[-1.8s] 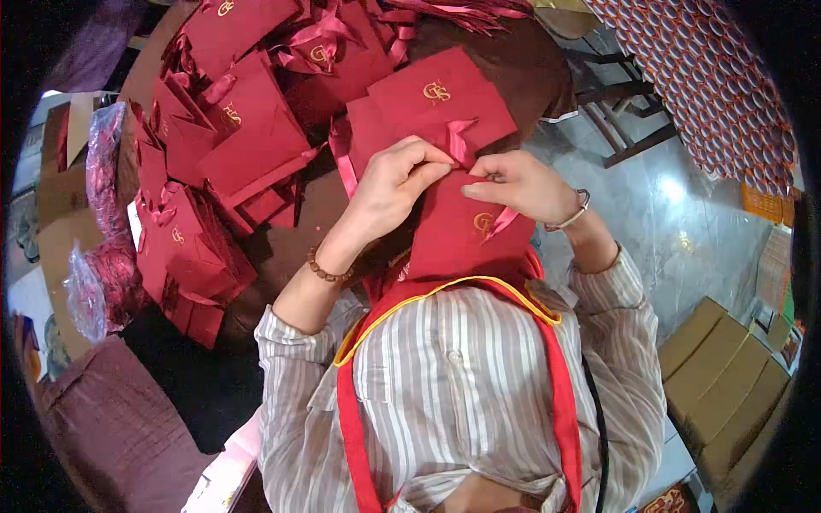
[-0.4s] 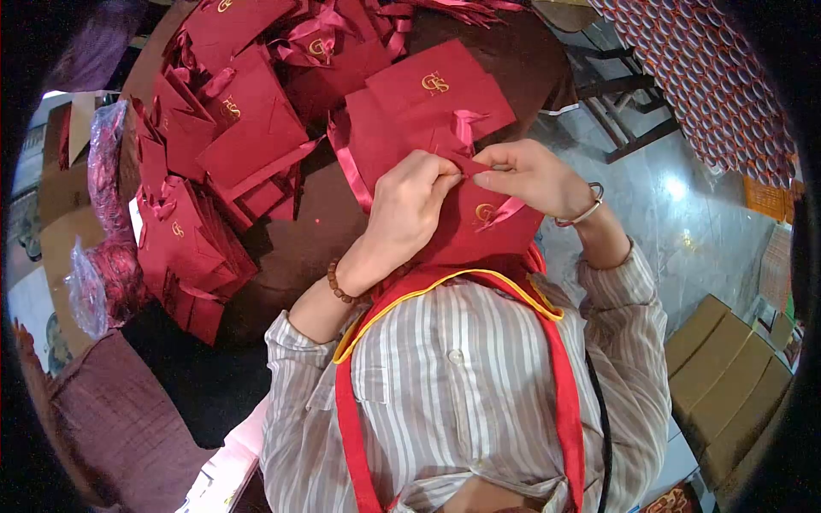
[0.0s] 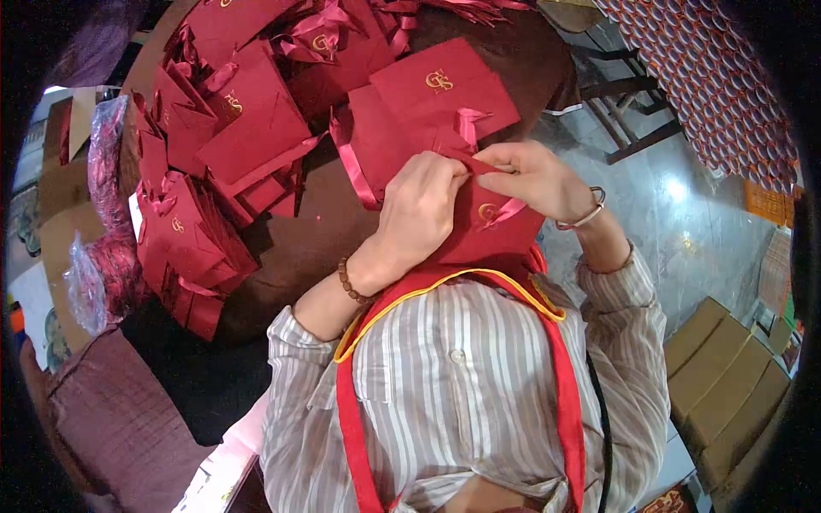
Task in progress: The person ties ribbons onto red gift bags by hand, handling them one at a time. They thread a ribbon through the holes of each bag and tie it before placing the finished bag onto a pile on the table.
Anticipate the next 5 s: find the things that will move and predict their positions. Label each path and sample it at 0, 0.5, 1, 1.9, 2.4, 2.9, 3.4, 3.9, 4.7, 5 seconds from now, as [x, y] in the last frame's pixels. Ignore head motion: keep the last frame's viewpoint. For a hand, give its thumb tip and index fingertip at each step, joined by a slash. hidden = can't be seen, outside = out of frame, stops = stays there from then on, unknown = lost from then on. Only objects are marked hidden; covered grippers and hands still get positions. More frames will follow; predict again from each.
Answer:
red gift bag with gold logo: [488, 215] [490, 222] [493, 227] [463, 231] [452, 228] [444, 241] [456, 216] [463, 220] [459, 216] [458, 216]
pink satin ribbon: [468, 131] [469, 133] [472, 137] [445, 200] [435, 211] [453, 166] [441, 192] [431, 181] [399, 195] [398, 187]
left hand: [458, 176]/[458, 171] [461, 194]/[459, 187] [469, 202]/[462, 198] [444, 160]/[445, 156] [452, 181]/[451, 187] [453, 109]/[451, 117] [405, 197]/[394, 171] [415, 189]/[409, 169] [359, 235]/[373, 209] [325, 232]/[333, 200]
right hand: [483, 180]/[470, 170] [487, 183]/[477, 166] [489, 188]/[478, 171] [476, 196]/[477, 171] [469, 202]/[466, 178] [461, 222]/[462, 205] [466, 182]/[462, 165] [500, 206]/[469, 167] [493, 185]/[497, 169] [496, 183]/[496, 175]

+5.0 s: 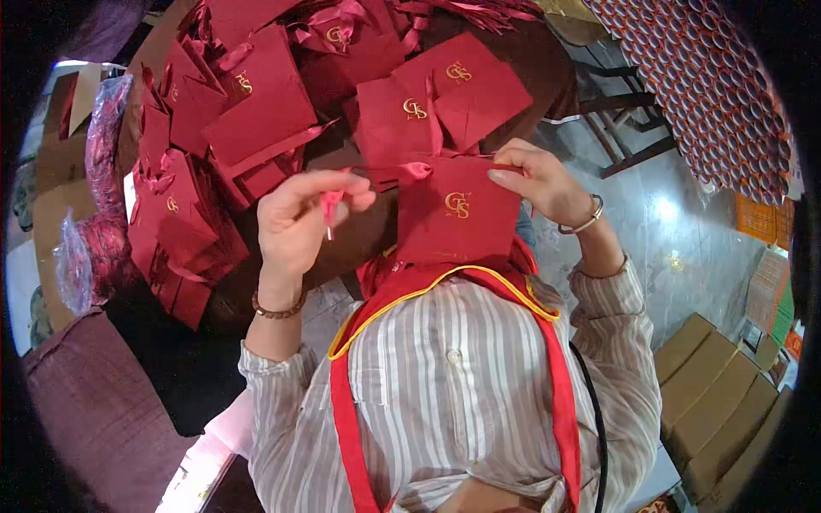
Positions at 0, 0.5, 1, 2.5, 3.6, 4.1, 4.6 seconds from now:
red gift bag with gold logo: [457, 210] [459, 210] [466, 218] [483, 222] [490, 229] [439, 230] [426, 236]
pink satin ribbon: [404, 172] [437, 154] [434, 157] [450, 157] [457, 152] [459, 213] [454, 188]
left hand: [328, 212]/[340, 180] [401, 190]/[422, 177] [457, 200]/[453, 192] [474, 200]/[472, 196] [477, 203]/[478, 194] [465, 190]/[457, 191] [471, 117]/[469, 123]
right hand: [497, 180]/[496, 173] [492, 183]/[494, 173] [485, 190]/[480, 177] [500, 203]/[497, 188] [504, 208]/[504, 195] [481, 209]/[483, 195] [467, 224]/[467, 210]

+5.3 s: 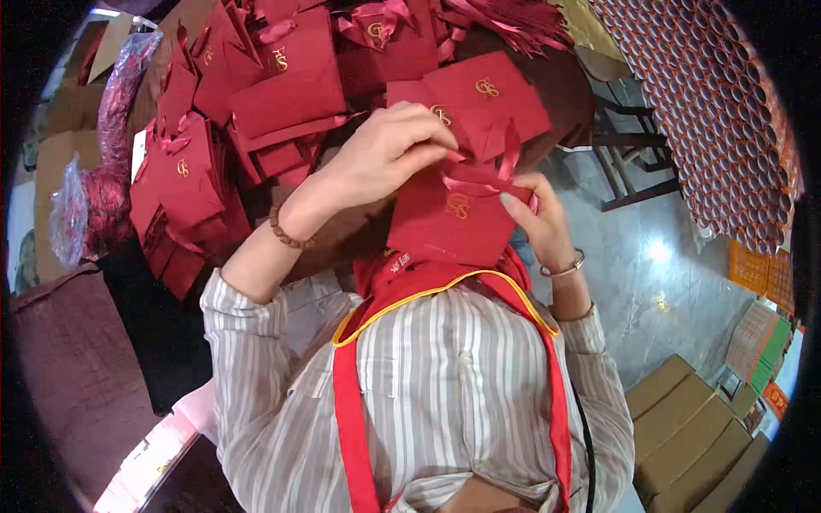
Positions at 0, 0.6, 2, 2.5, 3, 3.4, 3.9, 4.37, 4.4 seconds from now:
red gift bag with gold logo: [458, 215] [452, 218] [354, 250] [245, 288] [285, 238] [284, 218] [292, 209] [291, 200] [291, 200]
pink satin ribbon: [481, 185] [462, 183] [357, 204] [227, 239] [282, 174] [263, 188] [269, 175] [281, 161] [281, 161]
red gift bag with gold logo: [490, 101] [490, 101] hidden hidden hidden [469, 95] [482, 100] [506, 119] [510, 122]
left hand: [440, 160]/[448, 148] [433, 171]/[426, 176] [341, 242]/[337, 201] [212, 266]/[206, 239] [259, 219]/[239, 205] [251, 209]/[242, 206] [279, 199]/[258, 190] [453, 96]/[448, 75] [458, 97]/[453, 77]
right hand: [503, 197]/[509, 187] [545, 156]/[529, 150] [404, 214]/[392, 171] [367, 221]/[353, 198] [317, 190]/[312, 169] [509, 113]/[516, 97] [537, 111]/[549, 104] [549, 168]/[561, 139] [550, 173]/[563, 144]

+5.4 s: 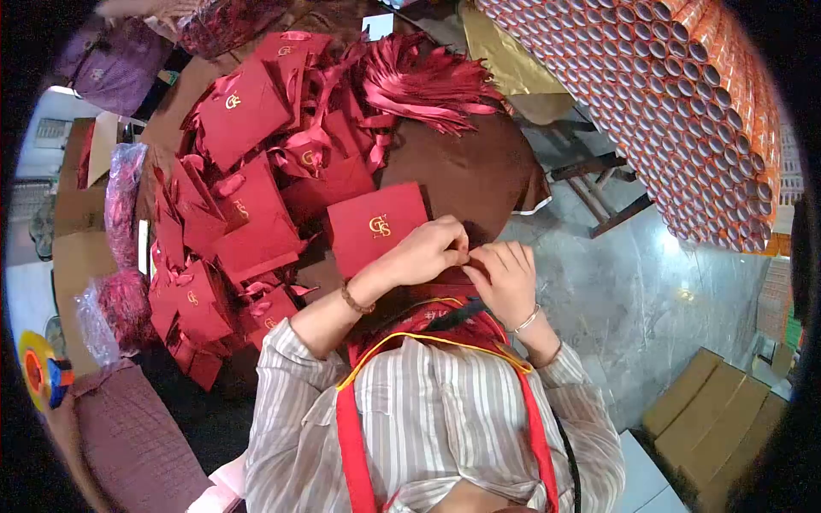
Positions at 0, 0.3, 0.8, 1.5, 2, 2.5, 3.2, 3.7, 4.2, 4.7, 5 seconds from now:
red gift bag with gold logo: [455, 272] [478, 260] [465, 289] [455, 299] [449, 302] [448, 312] [444, 309] [442, 307] [435, 308] [438, 306] [441, 311]
pink satin ribbon: hidden hidden [453, 110] [213, 192] [312, 297] [317, 300] [321, 304] stops
left hand: [463, 257]/[457, 247] [462, 131]/[463, 130] [442, 114]/[442, 105] [111, 173]/[118, 148] [420, 244]/[427, 238] [437, 265]/[439, 260] [414, 279]/[423, 264] [413, 285]/[413, 277] [415, 283]/[413, 275] [401, 285]/[401, 277] [419, 282]/[418, 276]
right hand: [471, 267]/[477, 256] [506, 244]/[512, 236] [470, 261]/[465, 255] [455, 270]/[446, 264] [442, 269]/[447, 268] [448, 281]/[452, 277] [449, 282]/[448, 276] [446, 278]/[449, 275] [432, 276]/[437, 273] [440, 277]/[441, 277] [446, 282]/[441, 276]

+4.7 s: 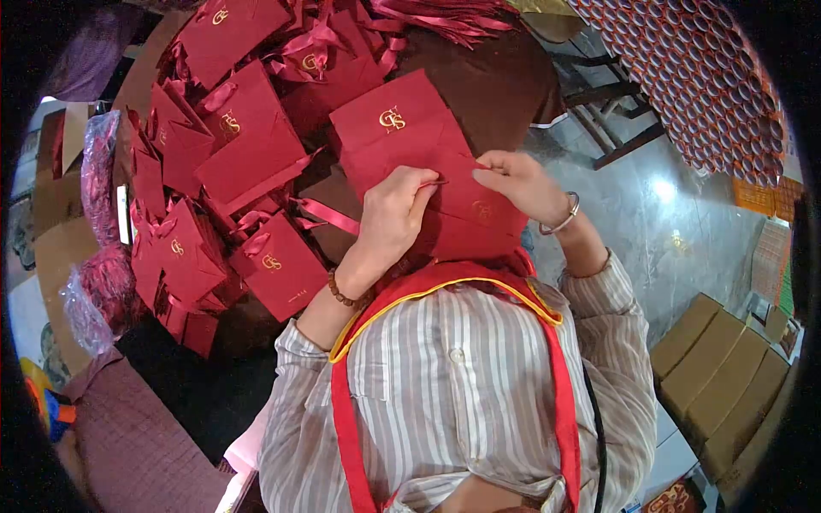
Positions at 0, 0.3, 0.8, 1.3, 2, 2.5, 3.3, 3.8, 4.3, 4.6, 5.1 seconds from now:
red gift bag with gold logo: [472, 212] [479, 216] [480, 222] [484, 226] [469, 231] [476, 240] [452, 237] [437, 242] [459, 225] [464, 224] [468, 219]
pink satin ribbon: [333, 217] [342, 218] [344, 219] [348, 220] [335, 218] [345, 219] [431, 219] [438, 207] [429, 200] [434, 196] [437, 187]
left hand: [431, 187]/[431, 177] [454, 180]/[452, 173] [455, 179]/[455, 176] [458, 187]/[457, 186] [458, 183]/[455, 180] [458, 205]/[460, 197] [448, 177]/[439, 176] [432, 103]/[443, 103] [437, 174]/[434, 172] [441, 177]/[437, 176] [411, 213]/[403, 172]
right hand: [474, 176]/[473, 179] [481, 183]/[473, 178] [482, 187]/[476, 174] [485, 188]/[478, 177] [484, 192]/[482, 176] [483, 191]/[473, 179] [469, 205]/[472, 194] [456, 227]/[455, 215] [487, 191]/[492, 176] [506, 198]/[513, 188] [508, 195]/[511, 188]

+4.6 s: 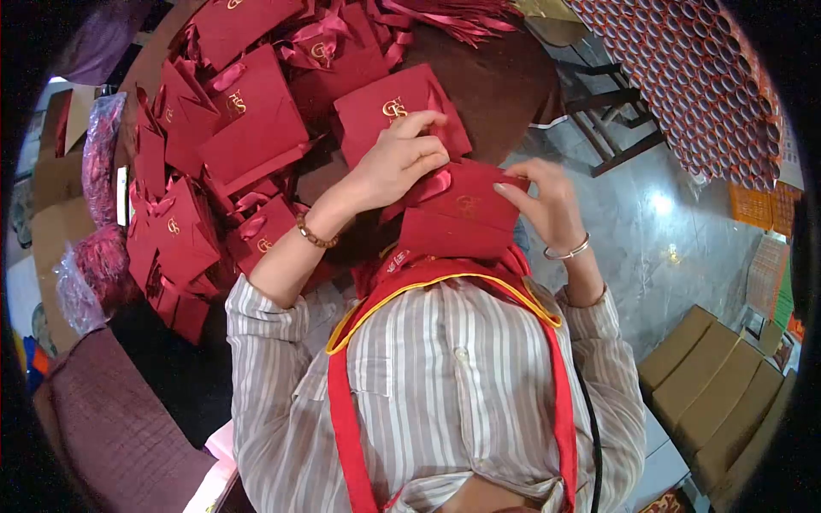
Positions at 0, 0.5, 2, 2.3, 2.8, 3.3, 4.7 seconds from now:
red gift bag with gold logo: [462, 212] [466, 208] [461, 219] [456, 216] [467, 219] [474, 222] [483, 216]
pink satin ribbon: [434, 183] [437, 175] [466, 153] [469, 157] [452, 152] [451, 154] [447, 159]
left hand: [441, 164]/[437, 164] [410, 200]/[404, 158] [457, 176]/[459, 165] [458, 173]/[462, 160] [461, 187]/[468, 179] [466, 190]/[463, 188] [467, 207]/[476, 197]
right hand: [504, 188]/[511, 178] [506, 185]/[510, 180] [476, 191]/[481, 179] [478, 193]/[480, 180] [485, 187]/[477, 179] [487, 191]/[480, 180] [493, 215]/[487, 189]

